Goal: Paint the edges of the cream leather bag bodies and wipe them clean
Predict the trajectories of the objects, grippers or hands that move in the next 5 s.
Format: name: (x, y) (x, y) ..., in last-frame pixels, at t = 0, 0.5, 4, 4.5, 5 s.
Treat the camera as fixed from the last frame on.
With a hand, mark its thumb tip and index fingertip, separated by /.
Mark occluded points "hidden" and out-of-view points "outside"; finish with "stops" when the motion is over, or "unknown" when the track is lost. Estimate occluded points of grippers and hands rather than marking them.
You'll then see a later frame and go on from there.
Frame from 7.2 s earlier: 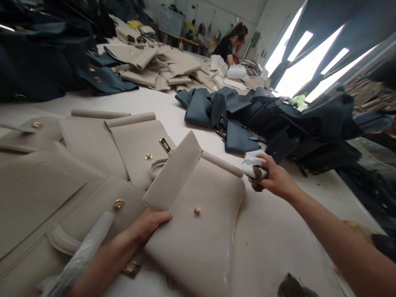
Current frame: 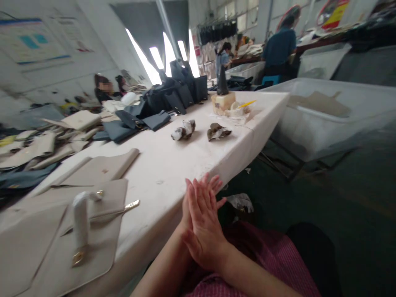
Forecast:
cream leather bag body with handle: (56, 239) (56, 239) outside (72, 224) (151, 187)
left hand: (210, 193)/(222, 180) (199, 190)/(219, 177) unknown
right hand: (183, 217)/(194, 179) (197, 215)/(201, 185) unknown

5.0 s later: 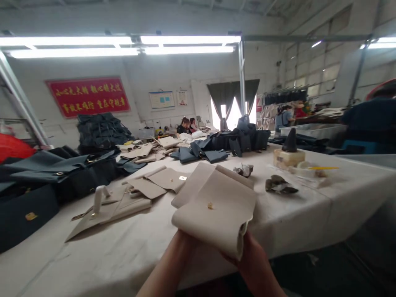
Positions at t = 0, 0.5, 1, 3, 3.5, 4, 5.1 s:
cream leather bag body with handle: (215, 206) (222, 220) (222, 229) (222, 222) (227, 223) (217, 202) (207, 229)
right hand: (237, 224)/(231, 219) (248, 230)/(240, 235) (253, 236)/(244, 239) unknown

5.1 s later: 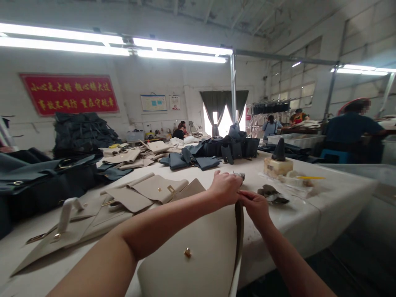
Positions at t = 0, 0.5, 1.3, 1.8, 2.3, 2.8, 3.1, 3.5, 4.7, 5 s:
cream leather bag body with handle: (198, 252) (202, 253) (196, 258) (188, 262) (174, 249) (174, 258) (177, 261) (187, 248) (223, 240) (216, 244)
left hand: (242, 196)/(237, 189) (237, 194)/(235, 198) (227, 196)/(229, 198) (218, 191)/(218, 192) (220, 238)/(223, 209) (217, 243)/(219, 243) (212, 231)/(215, 235) (212, 177)/(217, 179) (263, 195)/(254, 196) (215, 192)/(210, 186)
right hand: (238, 194)/(235, 192) (239, 199)/(236, 197) (233, 203)/(226, 200) (232, 206)/(227, 206) (235, 211)/(235, 211) (240, 222)/(240, 217) (238, 217)/(233, 215) (243, 203)/(245, 200) (235, 225)/(238, 216) (239, 235)/(240, 223)

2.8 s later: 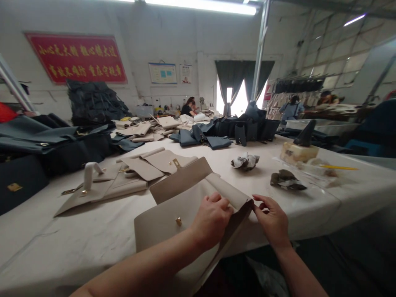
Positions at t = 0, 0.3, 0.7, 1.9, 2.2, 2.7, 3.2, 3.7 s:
cream leather bag body with handle: (186, 223) (189, 226) (198, 217) (232, 214) (225, 216) (228, 214) (228, 202) (228, 197)
left hand: (228, 216)/(230, 217) (224, 206)/(227, 210) (228, 155)/(232, 157) (282, 178)/(269, 179) (228, 171)/(222, 165) (223, 190)/(218, 186) (227, 158)/(230, 159) (224, 161)/(229, 161)
right hand: (253, 202)/(252, 196) (252, 197)/(246, 194) (258, 184)/(259, 182) (246, 203)/(249, 196) (248, 212)/(250, 202) (265, 212)/(263, 205) (265, 202)/(261, 190) (303, 182)/(291, 167)

